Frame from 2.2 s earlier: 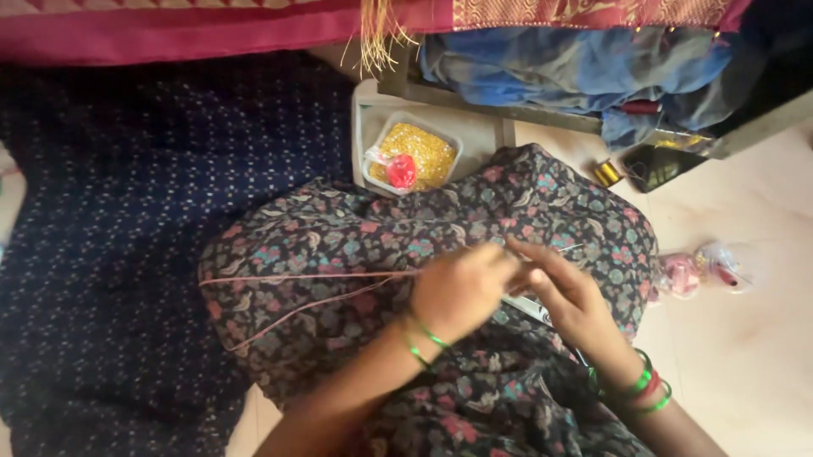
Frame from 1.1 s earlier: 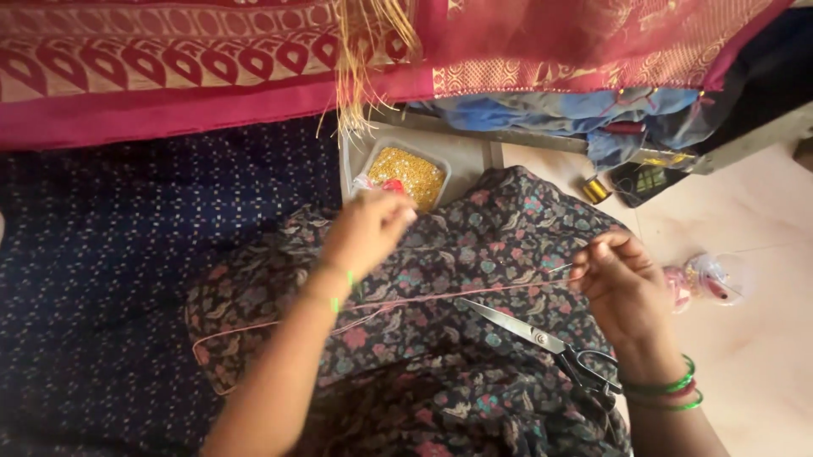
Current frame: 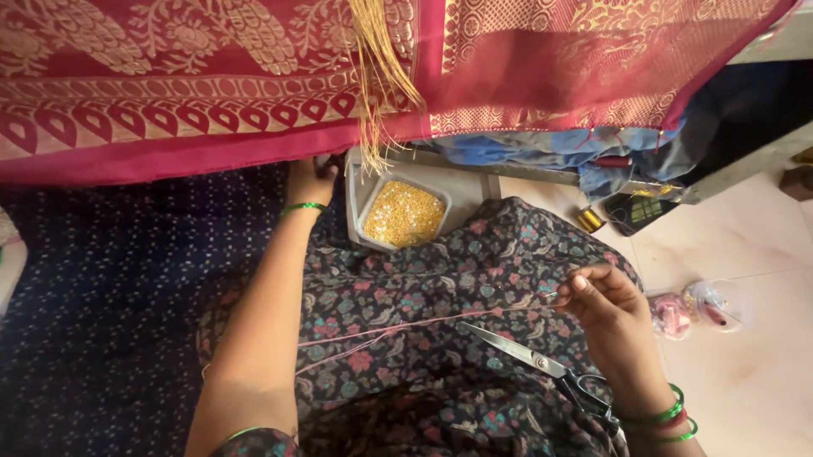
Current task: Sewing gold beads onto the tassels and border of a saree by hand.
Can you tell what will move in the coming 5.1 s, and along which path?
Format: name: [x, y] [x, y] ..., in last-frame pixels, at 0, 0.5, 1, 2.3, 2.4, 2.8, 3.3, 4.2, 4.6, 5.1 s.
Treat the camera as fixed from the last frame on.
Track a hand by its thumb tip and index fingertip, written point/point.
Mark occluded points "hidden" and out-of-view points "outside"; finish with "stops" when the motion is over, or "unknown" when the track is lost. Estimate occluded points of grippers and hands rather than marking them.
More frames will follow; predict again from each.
needle with pink thread: [426, 322] [431, 328] [431, 323] [431, 335] [431, 338] [429, 334] [432, 329] [429, 336] [490, 286] [494, 301]
left hand: [333, 170]/[327, 156] [385, 224]/[387, 225] [386, 217]/[391, 216] [412, 233]/[416, 233] [409, 229]/[414, 229] [406, 235]/[412, 233] [413, 214]/[413, 211] [411, 220]/[403, 222] [467, 242]/[470, 235] [476, 295]/[489, 282]
right hand: [582, 281]/[576, 277] [568, 288]/[563, 284] [567, 292]/[561, 290] [560, 298]/[554, 296] [560, 298]/[554, 295] [554, 299]/[548, 298] [558, 301]/[552, 299] [553, 301]/[547, 299] [533, 280]/[523, 268] [511, 316]/[511, 299]

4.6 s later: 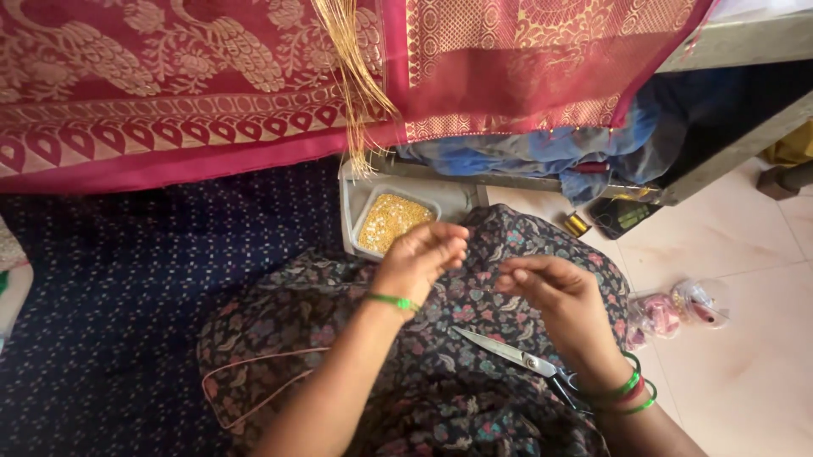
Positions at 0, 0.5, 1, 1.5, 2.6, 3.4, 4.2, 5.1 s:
needle with pink thread: [480, 284] [481, 296] [483, 298] [483, 293] [497, 226] [492, 246] [545, 207] [504, 207]
left hand: [456, 243]/[459, 236] [464, 292]/[476, 279] [466, 295]/[476, 285] [477, 293]/[487, 294] [510, 192]/[515, 186] [507, 198]/[510, 199] [511, 190]/[490, 231] [494, 217]/[496, 217]
right hand: [521, 276]/[511, 266] [498, 310]/[496, 293] [492, 313]/[493, 299] [484, 307]/[488, 273] [527, 199]/[525, 186] [543, 204]/[555, 191] [577, 261]/[579, 249] [521, 204]/[512, 192]

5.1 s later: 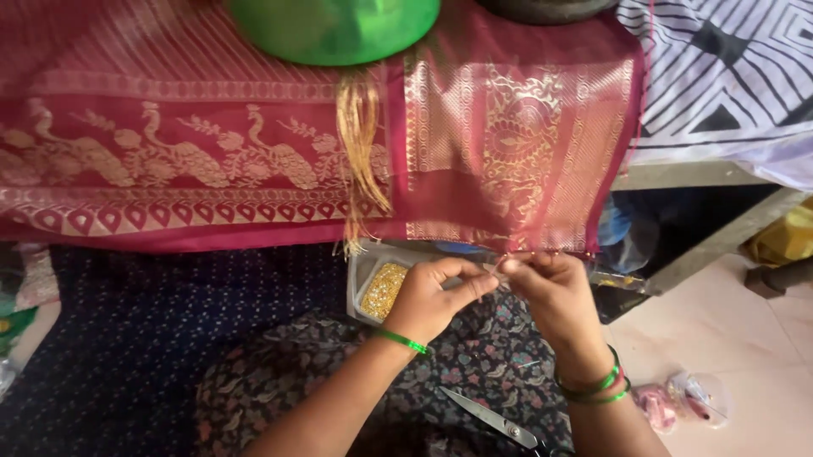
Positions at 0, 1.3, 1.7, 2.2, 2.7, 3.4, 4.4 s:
needle with pink thread: [498, 273] [542, 303] [529, 286] [505, 290] [505, 291] [494, 293] [489, 328]
left hand: [488, 282]/[490, 281] [500, 256]/[505, 256] [499, 284]/[503, 277] [491, 299]/[495, 290] [490, 299]/[496, 290] [491, 303]/[490, 292] [483, 366]/[481, 371]
right hand: [513, 271]/[506, 259] [698, 363]/[703, 365] [569, 314]/[558, 298] [531, 297]/[516, 282] [534, 303]/[515, 280] [504, 319]/[494, 309] [485, 371]/[479, 359]

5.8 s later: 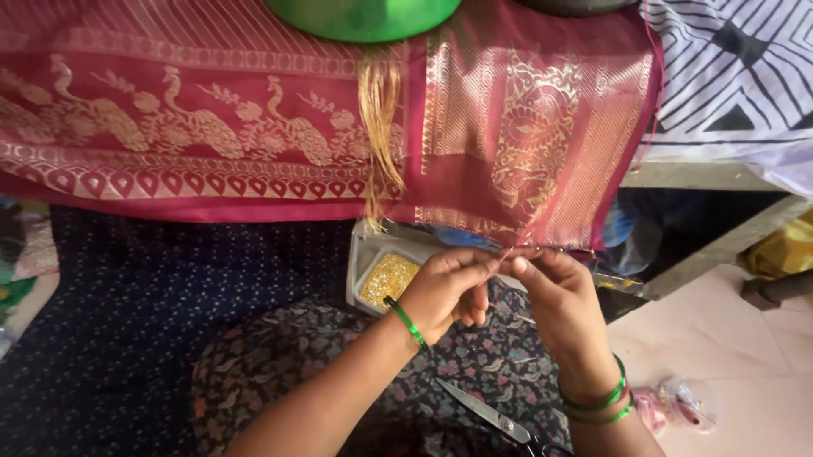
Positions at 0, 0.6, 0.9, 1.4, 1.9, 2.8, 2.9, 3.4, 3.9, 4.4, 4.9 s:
needle with pink thread: [500, 260] [520, 283] [527, 294] [516, 288] [512, 251] [522, 276] [525, 274] [526, 269] [527, 292] [538, 287] [515, 271]
left hand: [487, 262]/[501, 268] [507, 275]/[520, 250] [508, 270]/[511, 258] [504, 254]/[503, 247] [512, 256]/[508, 248] [514, 279]/[512, 276] [512, 277]/[511, 274] [505, 271]/[503, 271] [516, 283]/[515, 281] [523, 293]/[532, 273] [509, 266]/[505, 260]
right hand: [519, 263]/[508, 252] [532, 268]/[535, 261] [550, 273]/[550, 257] [522, 248]/[533, 230] [526, 259]/[518, 244] [534, 281]/[534, 273] [541, 277]/[537, 271] [552, 268]/[543, 267] [538, 289]/[539, 287] [557, 293]/[558, 288] [521, 262]/[539, 249]

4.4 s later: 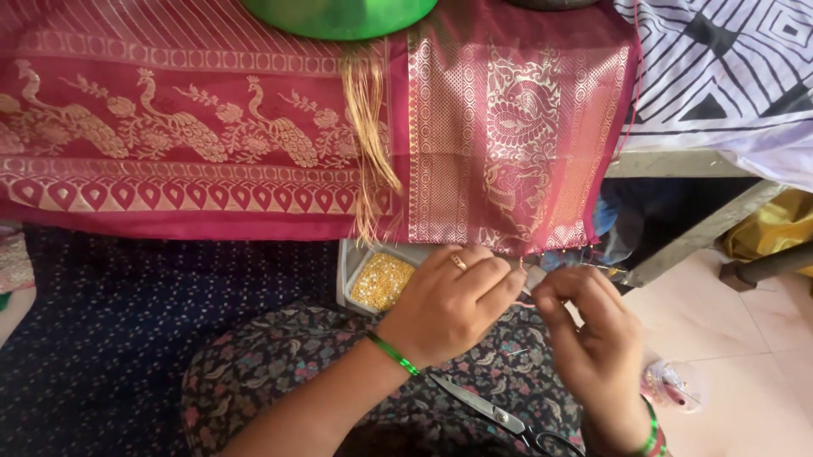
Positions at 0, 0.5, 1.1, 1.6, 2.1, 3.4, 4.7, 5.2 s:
needle with pink thread: [527, 289] [503, 275] [510, 283] [510, 269] [498, 311] [522, 279] [486, 311] [425, 341]
black-handled steel scissors: [504, 418] [504, 418] [504, 418] [504, 418] [504, 418] [586, 361] [496, 409] [501, 408]
left hand: [513, 296]/[521, 275] [497, 269]/[494, 263] [499, 278]/[495, 268] [492, 272]/[488, 273] [483, 245]/[488, 241] [492, 235]/[490, 237] [459, 339]/[459, 343] unknown
right hand: [546, 295]/[547, 289] [510, 264]/[526, 252] [527, 283]/[521, 268] [531, 273]/[524, 271] [529, 328]/[520, 318] [579, 407]/[592, 387] [519, 411]/[496, 372] [591, 315]/[577, 291]

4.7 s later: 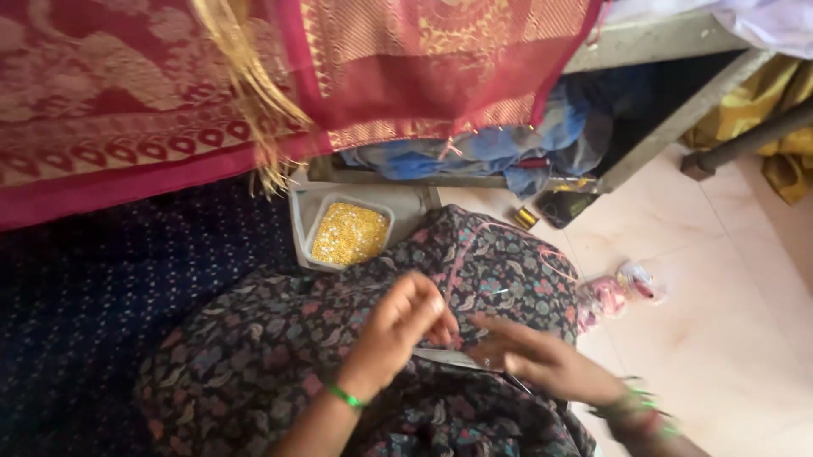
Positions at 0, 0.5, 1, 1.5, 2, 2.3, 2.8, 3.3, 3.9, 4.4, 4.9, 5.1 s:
needle with pink thread: [460, 264] [402, 303] [377, 334] [397, 324] [393, 333] [403, 329] [403, 317] [405, 308] [403, 315] [408, 300] [505, 208] [504, 179]
right hand: [505, 363]/[478, 325] [574, 252]/[557, 229] [550, 246]/[550, 227] [521, 254]/[513, 247] [502, 246]/[495, 240] [503, 249]/[497, 237] [472, 271]/[465, 269] [422, 322]/[417, 308] [418, 325]/[413, 315] [413, 319]/[411, 284] [776, 184]/[761, 181] [602, 170]/[596, 162]

